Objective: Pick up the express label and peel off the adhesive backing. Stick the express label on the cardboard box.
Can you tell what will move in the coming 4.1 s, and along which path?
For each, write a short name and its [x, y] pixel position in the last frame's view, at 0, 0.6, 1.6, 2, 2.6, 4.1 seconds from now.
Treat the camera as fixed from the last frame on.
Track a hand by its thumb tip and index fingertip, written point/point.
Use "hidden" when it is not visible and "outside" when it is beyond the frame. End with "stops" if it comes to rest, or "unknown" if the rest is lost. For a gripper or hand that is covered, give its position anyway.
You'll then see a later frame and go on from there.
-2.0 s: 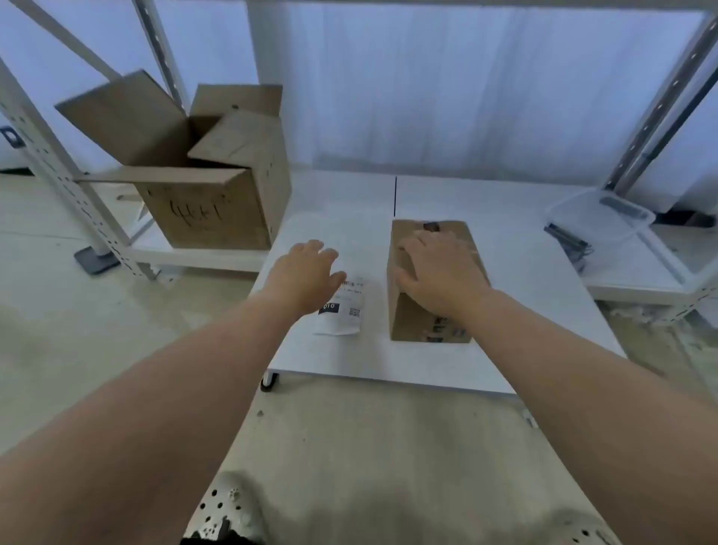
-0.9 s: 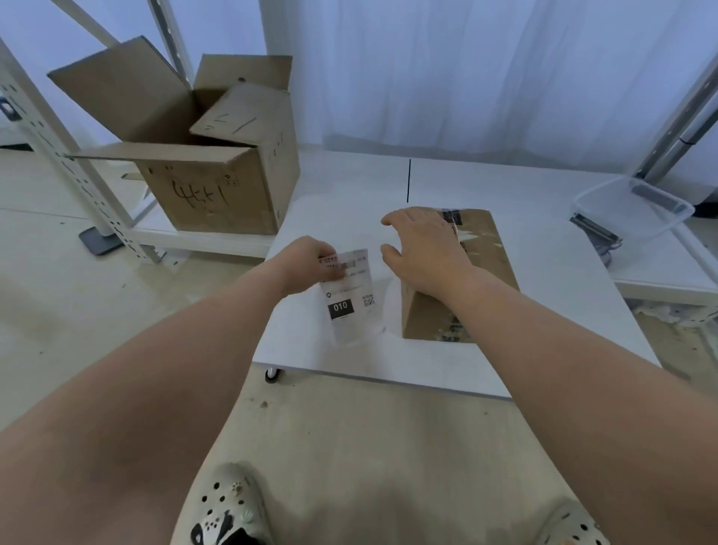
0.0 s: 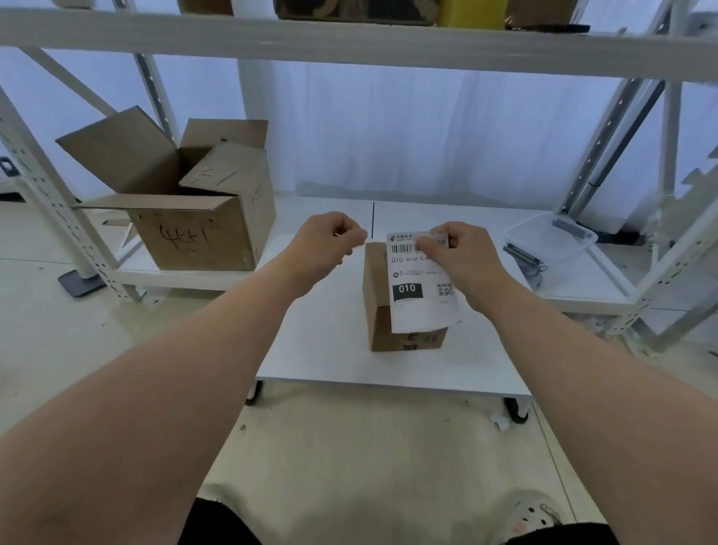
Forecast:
white printed express label: [422, 282] [423, 298] [388, 283] [394, 279] [404, 297] [385, 269]
left hand: [364, 231]/[363, 240] [393, 257]/[380, 265] [383, 235]/[381, 244] [381, 235]/[380, 240] [376, 236]/[377, 248] [383, 227]/[386, 234]
right hand: [419, 237]/[425, 238] [403, 253]/[407, 258] [390, 242]/[385, 239] [389, 234]/[387, 199] [383, 235]/[387, 240] [392, 228]/[386, 232]

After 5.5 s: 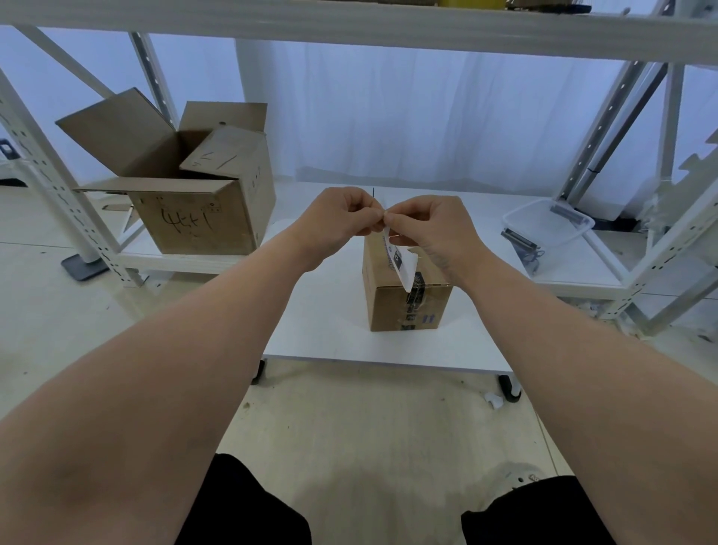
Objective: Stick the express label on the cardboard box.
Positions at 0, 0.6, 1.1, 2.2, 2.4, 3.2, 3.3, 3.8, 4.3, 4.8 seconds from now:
white printed express label: [401, 258] [410, 256] [408, 251] [398, 248] [398, 249] [400, 250] [404, 250] [409, 248] [399, 246] [397, 238]

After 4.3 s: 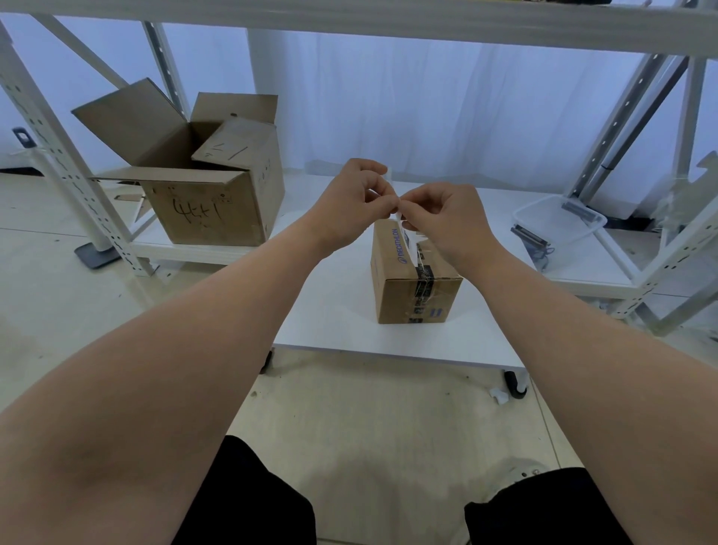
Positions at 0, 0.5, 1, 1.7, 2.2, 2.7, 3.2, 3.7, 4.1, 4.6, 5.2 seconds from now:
white printed express label: [409, 238] [408, 230] [402, 215] [398, 210] [401, 188] [396, 225] [398, 226] [399, 227] [400, 230] [398, 232] [390, 231]

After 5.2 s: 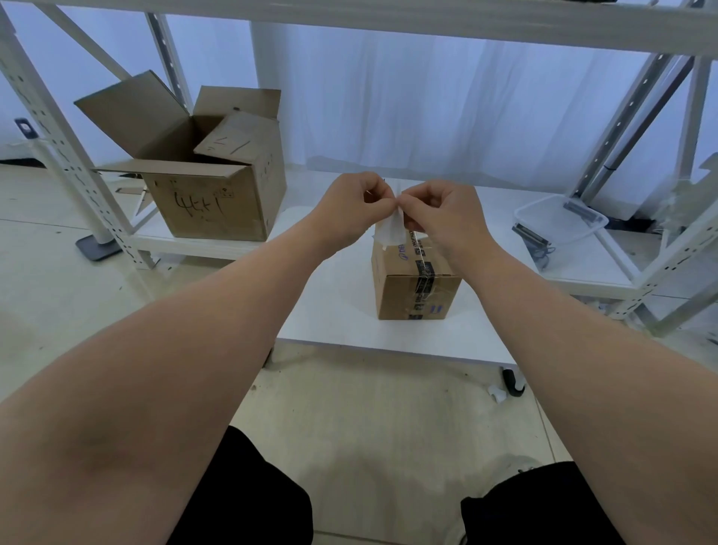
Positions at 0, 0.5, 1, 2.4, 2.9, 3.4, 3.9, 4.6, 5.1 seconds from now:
white printed express label: [392, 226] [399, 225] [395, 223] [391, 217] [391, 213] [389, 212] [397, 205] [406, 232] [387, 240]
left hand: [392, 201]/[390, 207] [395, 196]/[391, 202] [395, 196]/[394, 200] [385, 193]/[371, 201] [383, 189]/[361, 196] [367, 191]/[358, 194] [399, 203]/[387, 196] [384, 193]/[371, 199] [387, 192]/[375, 195]
right hand: [400, 200]/[398, 204] [397, 198]/[394, 204] [399, 192]/[398, 199] [408, 190]/[407, 191] [411, 188]/[410, 190] [413, 187]/[409, 189] [420, 179]/[420, 181] [413, 199]/[406, 185] [394, 205]/[402, 196]

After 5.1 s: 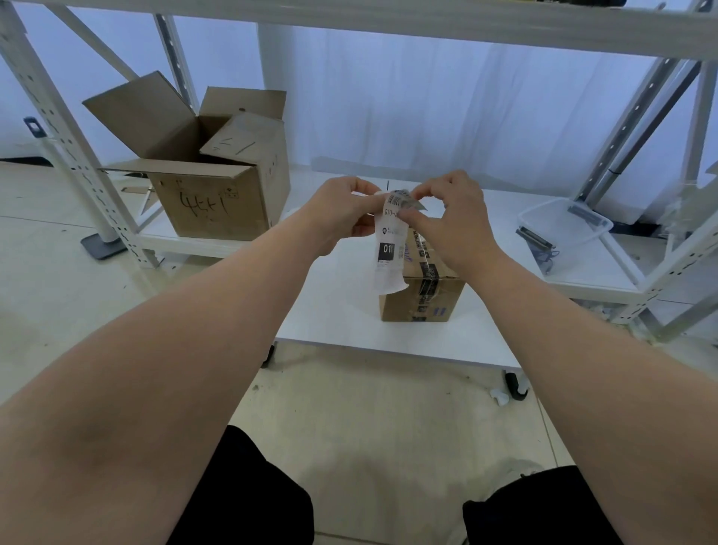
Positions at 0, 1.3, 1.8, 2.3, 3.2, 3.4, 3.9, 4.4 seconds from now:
white printed express label: [392, 242] [406, 214] [399, 230] [399, 225] [388, 209] [394, 208] [406, 210] [428, 192]
translucent label backing sheet: hidden [378, 192] [382, 183] [384, 181] [380, 168] [377, 170] [365, 166] [367, 177]
left hand: [393, 194]/[380, 196] [378, 187]/[372, 196] [374, 197]/[357, 185] [340, 141]/[394, 203] [367, 161]/[372, 169] [358, 152]/[371, 168] [337, 139]/[358, 157] [353, 161]/[355, 165]
right hand: [399, 207]/[407, 198] [426, 187]/[430, 187] [418, 190]/[417, 186] [423, 184]/[415, 178] [410, 203]/[414, 197] [415, 204]/[433, 180] [428, 216]/[437, 177] [454, 191]/[473, 166]

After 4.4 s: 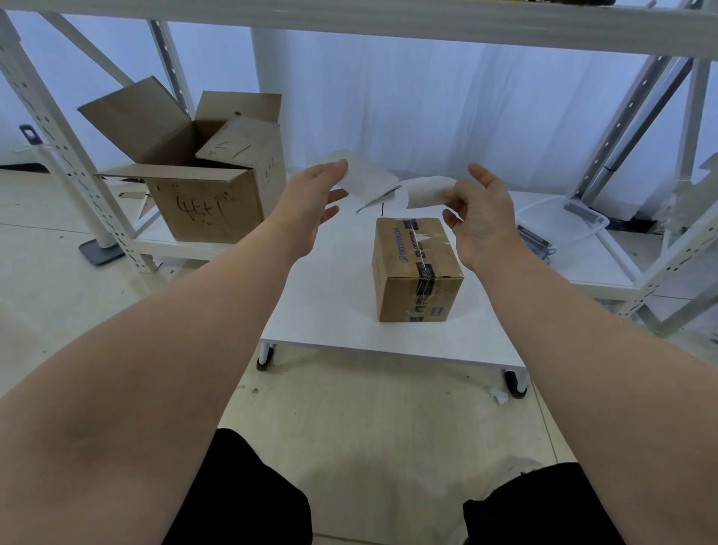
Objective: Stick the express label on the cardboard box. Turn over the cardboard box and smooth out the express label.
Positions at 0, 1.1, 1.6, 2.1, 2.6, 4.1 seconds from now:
white printed express label: [422, 192] [424, 211] [440, 205] [438, 195] [376, 202] [463, 231]
translucent label backing sheet: [361, 179] [357, 182] [357, 187] [328, 200] [314, 279] [334, 294]
small taped cardboard box: [416, 271] [416, 271] [416, 271] [416, 271] [416, 271] [380, 261]
left hand: [346, 163]/[349, 167] [339, 181]/[343, 174] [340, 180]/[336, 174] [326, 205]/[316, 166] [312, 264]/[289, 239] [400, 254]/[381, 238]
right hand: [448, 191]/[466, 166] [457, 215]/[481, 198] [474, 212]/[499, 195] [453, 192]/[482, 178] [387, 195]/[409, 188] [471, 205]/[488, 192]

